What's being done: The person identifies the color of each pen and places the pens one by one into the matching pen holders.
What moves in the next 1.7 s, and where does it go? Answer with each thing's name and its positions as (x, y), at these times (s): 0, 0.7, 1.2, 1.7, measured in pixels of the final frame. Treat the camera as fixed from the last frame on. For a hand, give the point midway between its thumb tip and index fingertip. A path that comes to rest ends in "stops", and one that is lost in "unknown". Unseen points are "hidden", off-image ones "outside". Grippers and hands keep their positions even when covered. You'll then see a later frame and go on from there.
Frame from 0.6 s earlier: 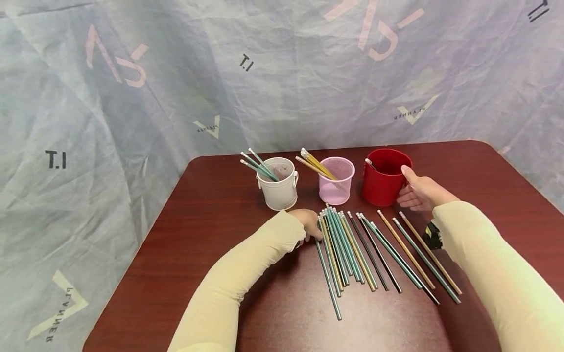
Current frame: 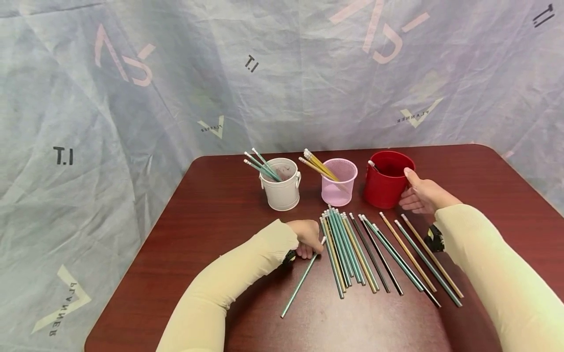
teal pencil: (303, 278) (301, 203) (239, 130) (251, 141)
left hand: (318, 252) (300, 187) (228, 114) (240, 124)

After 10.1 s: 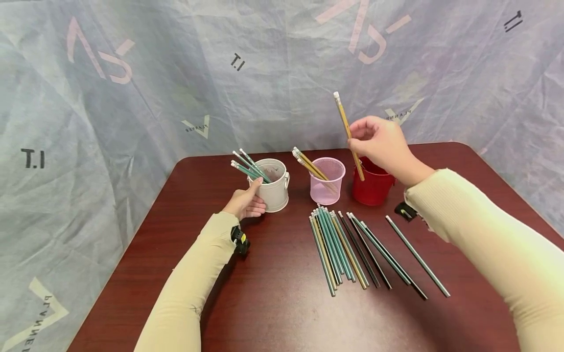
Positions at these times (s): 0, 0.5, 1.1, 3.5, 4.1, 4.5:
yellow pencil: (350, 137) (329, 133) (316, 154) (312, 166) stops
teal pencil: (418, 256) (418, 256) hidden (413, 242) (365, 176) (319, 133)
right hand: (349, 138) (331, 133) (317, 155) (399, 231) (365, 167) (323, 131)

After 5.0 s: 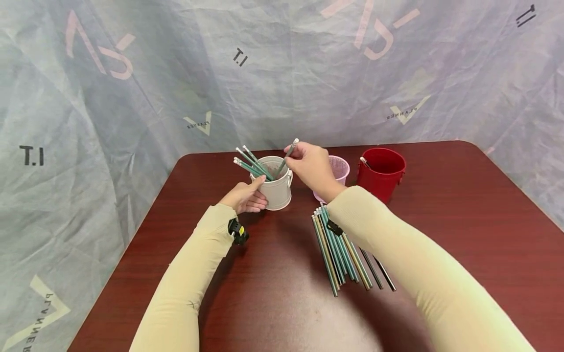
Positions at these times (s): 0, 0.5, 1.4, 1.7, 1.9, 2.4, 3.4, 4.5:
teal pencil: (285, 160) (285, 168) (281, 176) stops
teal pencil: hidden hidden (384, 248) (384, 248) (384, 248) (382, 249) (378, 232) (343, 137)
right hand: (287, 155) (287, 170) (331, 202) unknown

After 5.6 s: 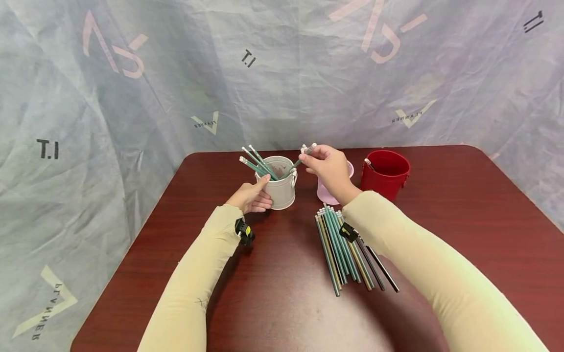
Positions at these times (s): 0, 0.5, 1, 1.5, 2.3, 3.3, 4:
teal pencil: hidden (294, 167) (288, 172) stops
black pencil: hidden hidden hidden hidden (412, 254) (404, 222) (447, 120)

